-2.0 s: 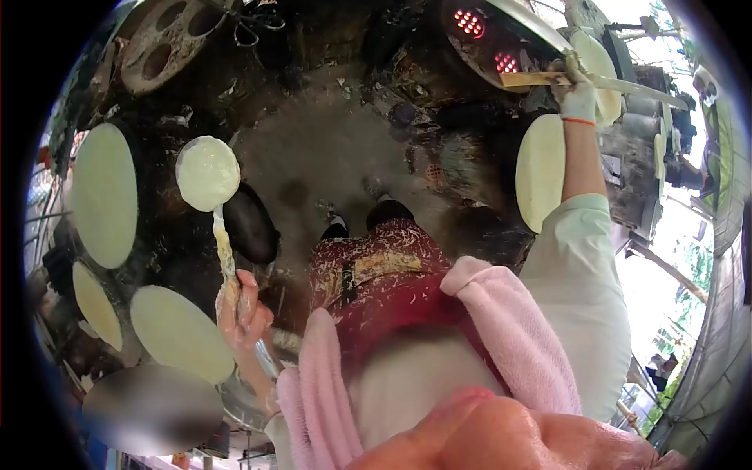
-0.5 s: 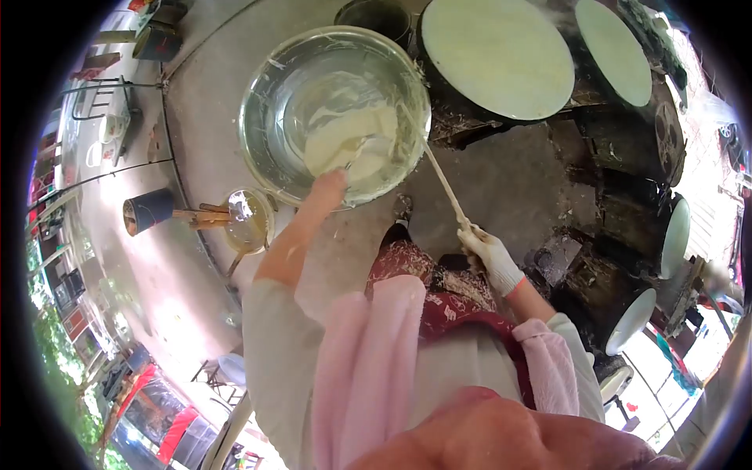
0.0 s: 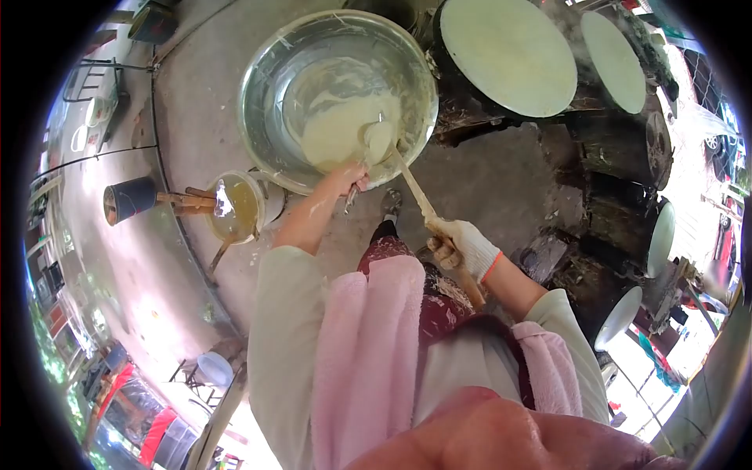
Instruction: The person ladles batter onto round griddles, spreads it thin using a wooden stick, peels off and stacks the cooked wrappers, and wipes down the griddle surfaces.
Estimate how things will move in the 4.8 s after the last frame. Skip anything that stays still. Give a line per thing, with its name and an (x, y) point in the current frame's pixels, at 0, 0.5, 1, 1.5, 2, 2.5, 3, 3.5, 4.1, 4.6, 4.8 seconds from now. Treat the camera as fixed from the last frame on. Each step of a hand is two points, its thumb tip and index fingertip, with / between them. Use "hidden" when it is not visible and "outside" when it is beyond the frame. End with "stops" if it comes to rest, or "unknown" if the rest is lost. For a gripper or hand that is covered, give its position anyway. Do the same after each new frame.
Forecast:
metal ladle: (368, 156) (389, 232) (275, 202) (583, 251) (677, 321) (688, 283) (699, 238) (697, 218) (691, 209) stops
wooden spreading stick: (423, 203) (470, 295) (575, 263) (591, 281) (607, 344) (668, 304) (665, 270) (670, 264) stops
left hand: (370, 166)/(368, 175) (379, 245)/(393, 246) (258, 218)/(293, 227) (553, 261)/(547, 280) (677, 313)/(672, 323) (686, 283)/(681, 283) (689, 241)/(691, 233) (688, 227)/(686, 223) (684, 220)/(681, 219) stops
right hand: (430, 221)/(434, 232) (491, 345)/(491, 320) (536, 330)/(548, 306) (553, 325)/(564, 316) (586, 361)/(585, 358) (655, 310)/(653, 314) (661, 269)/(657, 272) (662, 273)/(660, 275) (668, 277)/(665, 273) stops

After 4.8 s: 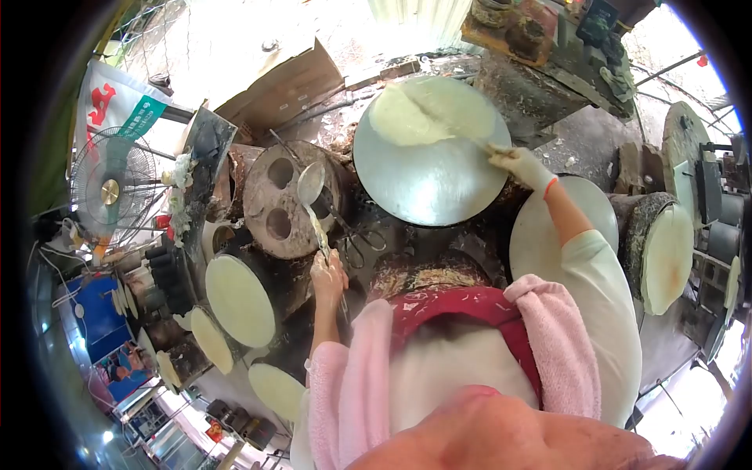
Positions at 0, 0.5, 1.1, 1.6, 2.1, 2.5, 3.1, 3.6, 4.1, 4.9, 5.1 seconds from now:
metal ladle: (310, 211) (315, 226) (333, 158) (384, 215) (287, 198) (273, 231) (307, 254) (326, 246) (349, 243) (420, 161) (406, 175)
wooden spreading stick: (458, 132) (442, 153) (471, 151) (462, 204) (374, 193) (385, 206) (467, 201) (485, 163) (508, 202) (455, 226) (439, 223)
left hand: (335, 251)/(338, 257) (337, 271)/(332, 269) (340, 197)/(330, 201) (366, 263)/(358, 257) (300, 250)/(305, 248) (292, 274)/(296, 273) (334, 294)/(338, 299) (349, 290)/(352, 294) (366, 286)/(370, 290) (424, 173)/(421, 181) (411, 185)/(412, 195)
right hand: (494, 163)/(492, 151) (484, 174)/(475, 161) (508, 160)/(499, 146) (502, 235)/(498, 210) (371, 220)/(378, 224) (390, 239)/(398, 241) (480, 238)/(488, 245) (502, 200)/(518, 183) (492, 239)/(499, 225) (454, 263)/(456, 250) (433, 255)/(434, 248)

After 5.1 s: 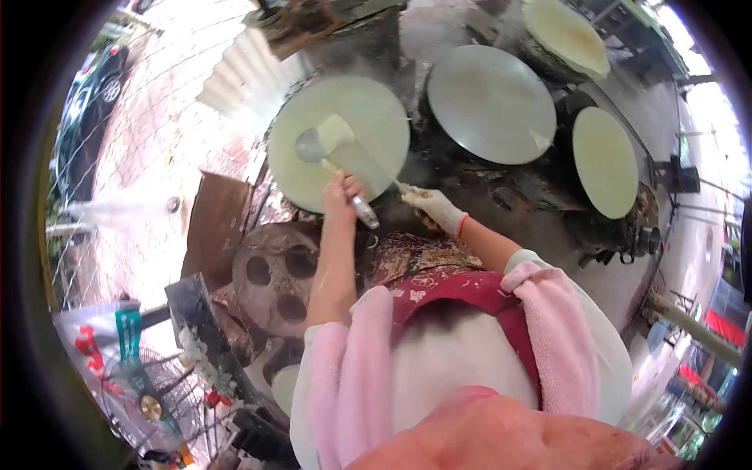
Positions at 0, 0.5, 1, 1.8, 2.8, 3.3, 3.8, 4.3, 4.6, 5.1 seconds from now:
metal ladle: (328, 166) (357, 101) (532, 83) (455, 65) (449, 110) (428, 150) (434, 156) (434, 114) (465, 147) (455, 138)
wooden spreading stick: (385, 174) (411, 180) (554, 110) (518, 101) (515, 91) (521, 104) (526, 89) (516, 78) (521, 122) (500, 140)
left hand: (338, 169)/(346, 174) (349, 132)/(357, 122) (536, 85)/(535, 99) (468, 113)/(467, 117) (478, 144)/(475, 147) (459, 184)/(460, 190) (466, 189)/(466, 196) (451, 152)/(442, 159) (475, 190)/(465, 193) (479, 206)/(474, 201)
right hand: (405, 197)/(403, 195) (443, 199)/(436, 181) (564, 151)/(570, 139) (534, 132)/(533, 126) (547, 112)/(538, 108) (560, 115)/(547, 110) (550, 94)/(538, 87) (546, 91)/(535, 81) (558, 125)/(545, 122) (506, 154)/(501, 164)

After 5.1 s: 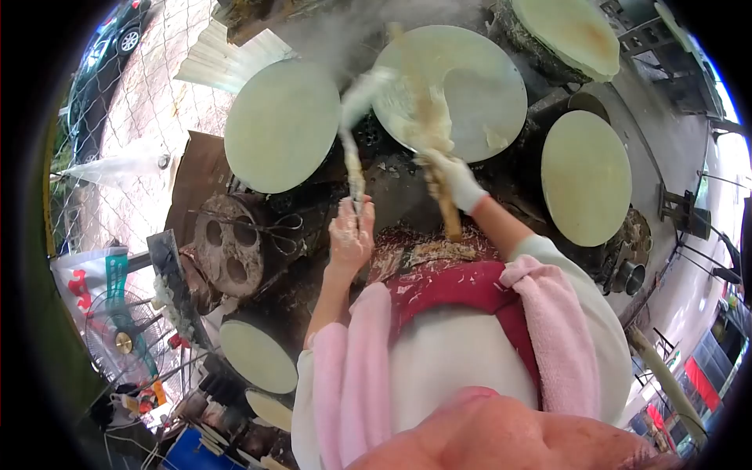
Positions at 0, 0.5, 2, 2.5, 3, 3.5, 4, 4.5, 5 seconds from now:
metal ladle: (349, 135) (303, 188) (390, 188) (381, 196) (410, 168) (430, 95) (436, 122) (417, 121) (359, 273)
wooden spreading stick: (423, 135) (462, 150) (510, 124) (484, 61) (533, 143) (504, 142) (496, 156) (498, 128) (481, 152)
left hand: (366, 210)/(362, 205) (332, 239)/(334, 239) (425, 238)/(427, 237) (421, 249)/(422, 246) (439, 223)/(438, 224) (442, 118)/(440, 129) (448, 135)/(448, 140) (409, 174)/(427, 174) (361, 307)/(380, 302)
right hand: (427, 152)/(422, 163) (454, 162)/(447, 177) (526, 157)/(534, 147) (508, 107)/(510, 82) (537, 168)/(534, 156) (521, 172)/(518, 157) (503, 187)/(504, 175) (510, 163)/(510, 151) (502, 177)/(499, 158)

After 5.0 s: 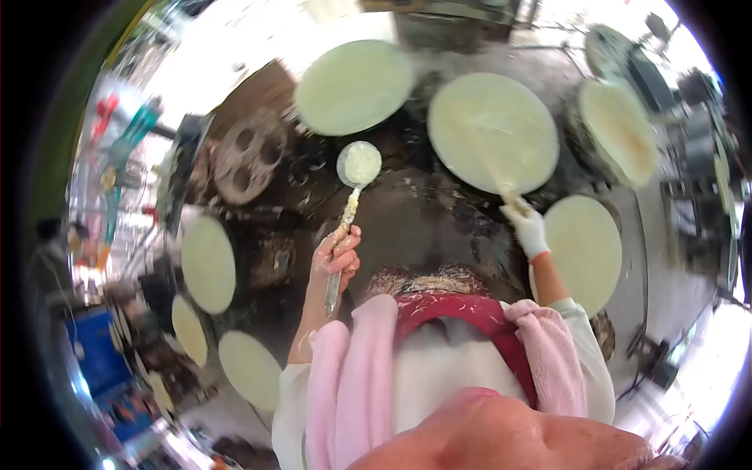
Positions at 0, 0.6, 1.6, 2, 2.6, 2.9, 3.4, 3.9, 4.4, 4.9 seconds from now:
metal ladle: (355, 195) (231, 355) (217, 389) (224, 395) (238, 401) (240, 403) (254, 415) (295, 431) (303, 435) (299, 437)
wooden spreading stick: (499, 180) (337, 212) (171, 233) (162, 239) (167, 236) (167, 231) (229, 405) (290, 447) (300, 439) (309, 445)
round black pan: hidden hidden (300, 306) (300, 306) (300, 306) (300, 306) (300, 306) (300, 306) (305, 295) (335, 330)
left hand: (338, 227)/(356, 229) (244, 370)/(252, 367) (232, 404)/(226, 392) (236, 408)/(232, 397) (250, 412)/(247, 402) (253, 414)/(248, 404) (269, 424)/(267, 412) (310, 439)/(313, 431) (314, 452)/(315, 448) (311, 450)/(314, 448)
right hand: (507, 207)/(512, 195) (365, 256)/(371, 237) (188, 235)/(184, 221) (179, 237)/(177, 235) (182, 241)/(183, 239) (183, 237)/(185, 232) (236, 380)/(225, 379) (276, 435)/(270, 437) (314, 311)/(317, 307) (339, 332)/(343, 328)

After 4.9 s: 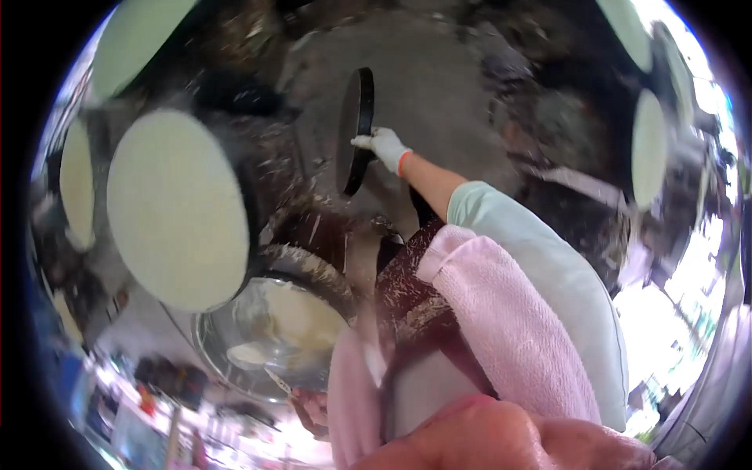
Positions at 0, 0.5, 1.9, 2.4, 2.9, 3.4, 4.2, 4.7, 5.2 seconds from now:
metal ladle: (266, 370) (330, 370) (409, 373) (419, 362) (440, 377) (366, 346) (351, 334) (390, 335) (387, 370)
wooden spreading stick: (295, 388) (324, 401) (408, 370) (421, 358) (444, 374) (357, 347) (340, 352) (386, 357) (397, 383)
round black pan: (356, 132) (506, 243) (525, 360) (500, 354) (506, 370) (529, 363) (537, 271) (534, 259) (537, 264)
left hand: (295, 395)/(300, 390) (339, 377)/(339, 375) (417, 366)/(413, 371) (425, 357)/(417, 366) (440, 375)/(437, 384) (360, 355)/(357, 363) (349, 352)/(348, 356) (388, 353)/(390, 360) (390, 393)/(391, 396)
right hand: (354, 142)/(357, 139) (506, 243)/(502, 243) (532, 376)/(531, 374) (500, 381)/(500, 378) (510, 398)/(511, 395) (538, 378)/(536, 377) (542, 274)/(539, 274) (546, 266)/(545, 263) (528, 284)/(523, 286)

